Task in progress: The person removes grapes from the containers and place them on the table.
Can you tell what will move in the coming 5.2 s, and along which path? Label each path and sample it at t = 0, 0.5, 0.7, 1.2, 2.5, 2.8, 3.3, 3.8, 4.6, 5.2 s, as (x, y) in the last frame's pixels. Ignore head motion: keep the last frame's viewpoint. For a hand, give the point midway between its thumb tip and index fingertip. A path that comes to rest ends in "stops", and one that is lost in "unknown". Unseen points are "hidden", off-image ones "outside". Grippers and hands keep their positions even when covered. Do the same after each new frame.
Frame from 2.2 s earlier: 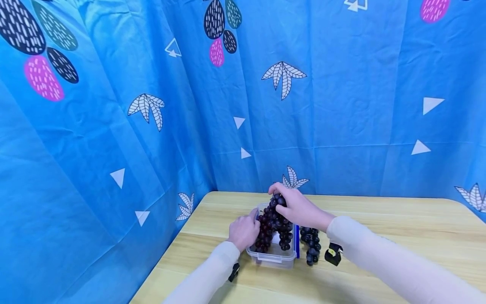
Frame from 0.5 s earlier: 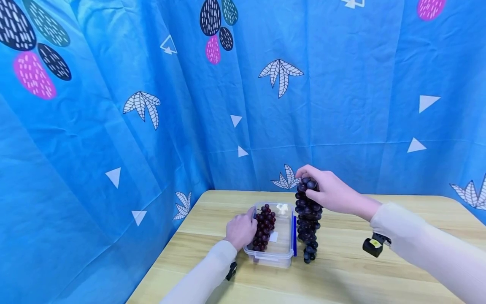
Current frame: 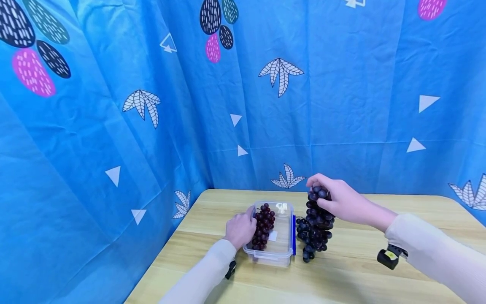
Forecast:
large dark purple grape bunch: (320, 215) (326, 223) (327, 225) (328, 228) (332, 236) (333, 239) (332, 234) (331, 230) stops
right hand: (309, 193) (317, 203) (319, 206) (321, 209) (322, 216) (322, 218) (322, 211) (323, 206) stops

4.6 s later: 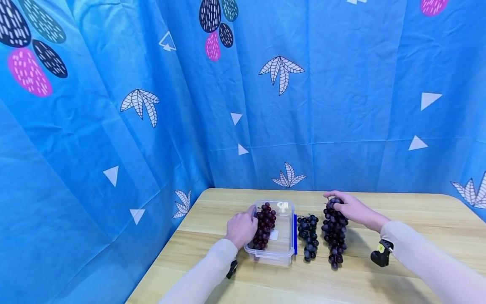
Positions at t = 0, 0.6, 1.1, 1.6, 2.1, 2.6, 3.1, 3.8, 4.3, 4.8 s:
right hand: (325, 200) (326, 203) (329, 206) (330, 202) (328, 211) (325, 205) (312, 203) (286, 203) (271, 206) (264, 206)

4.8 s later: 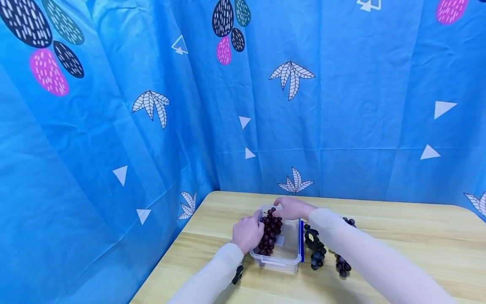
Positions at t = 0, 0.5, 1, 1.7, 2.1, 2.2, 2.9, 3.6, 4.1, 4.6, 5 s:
red grape bunch: (270, 231) (270, 232) (270, 233) (271, 233) (274, 232) (275, 232) (281, 231) (282, 228) (286, 224) (290, 217) (294, 213)
right hand: (271, 211) (264, 213) (262, 217) (268, 221) (271, 218) (271, 217) (274, 211) (272, 206) (274, 201) (280, 196) (286, 191)

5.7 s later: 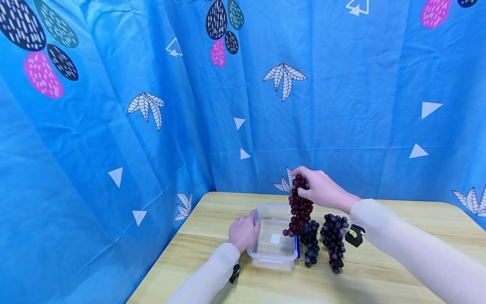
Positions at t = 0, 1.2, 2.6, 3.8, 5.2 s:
red grape bunch: (300, 205) (336, 209) (372, 238) (370, 241) (362, 234)
right hand: (292, 183) (328, 184) (360, 214) (359, 214) (353, 208)

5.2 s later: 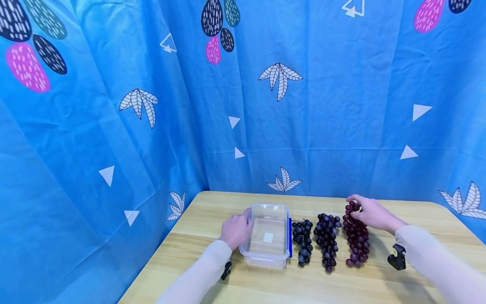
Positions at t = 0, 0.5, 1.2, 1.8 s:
right hand: (347, 208) (346, 208) (348, 224) (354, 262)

